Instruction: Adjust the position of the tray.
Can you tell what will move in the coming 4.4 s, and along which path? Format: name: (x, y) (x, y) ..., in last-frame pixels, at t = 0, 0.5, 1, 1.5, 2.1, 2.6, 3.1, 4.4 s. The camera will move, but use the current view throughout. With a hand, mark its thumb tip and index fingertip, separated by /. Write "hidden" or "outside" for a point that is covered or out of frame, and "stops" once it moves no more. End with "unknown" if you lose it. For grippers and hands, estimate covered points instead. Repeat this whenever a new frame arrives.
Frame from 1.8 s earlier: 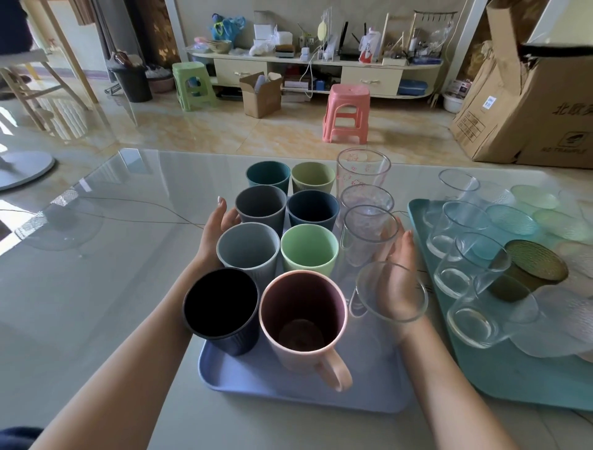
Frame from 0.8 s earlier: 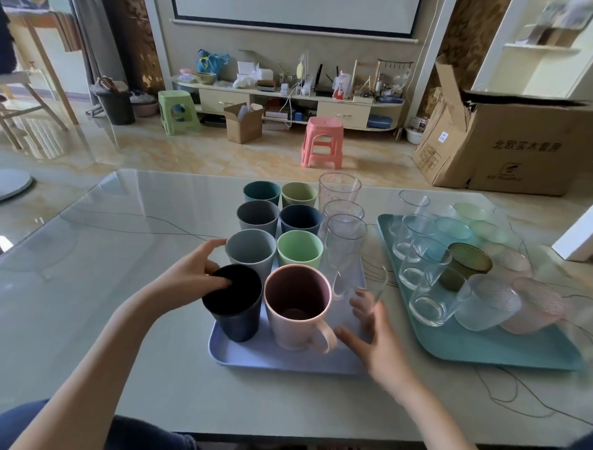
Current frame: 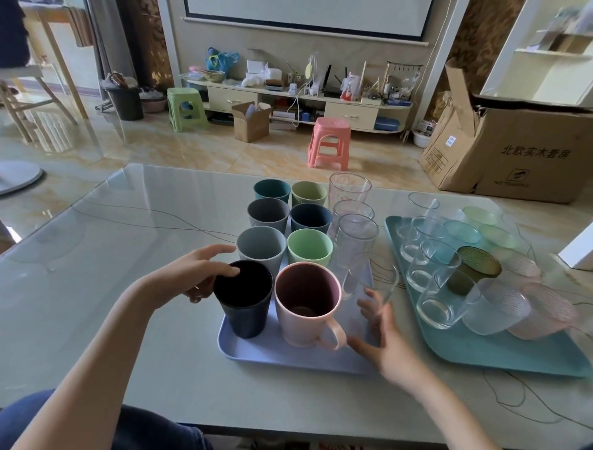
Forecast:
left hand: (239, 269)/(243, 249) (250, 241)/(246, 249) (243, 247)/(251, 246) (249, 235)/(250, 235) (255, 238)/(250, 233) (246, 215)/(248, 215) (260, 205)/(260, 222) (285, 186)/(269, 204)
right hand: (344, 340)/(360, 293) (353, 268)/(362, 222) (352, 266)/(361, 231) (368, 268)/(367, 224) (323, 258)/(317, 258) (333, 217)/(320, 216) (363, 228)/(359, 224) (351, 189)/(347, 191)

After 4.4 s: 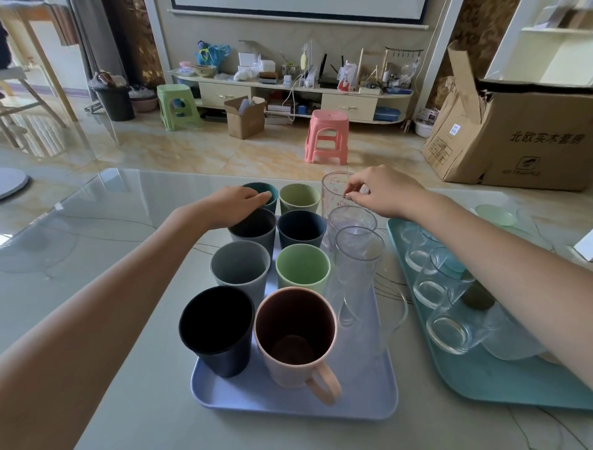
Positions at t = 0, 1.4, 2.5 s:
lavender tray loaded with cups: (296, 308) (295, 311) (328, 307)
left hand: (270, 192)/(254, 211) (204, 357)/(214, 344) (243, 352)/(247, 336)
right hand: (347, 192)/(342, 194) (389, 373)/(400, 392) (426, 373)/(445, 392)

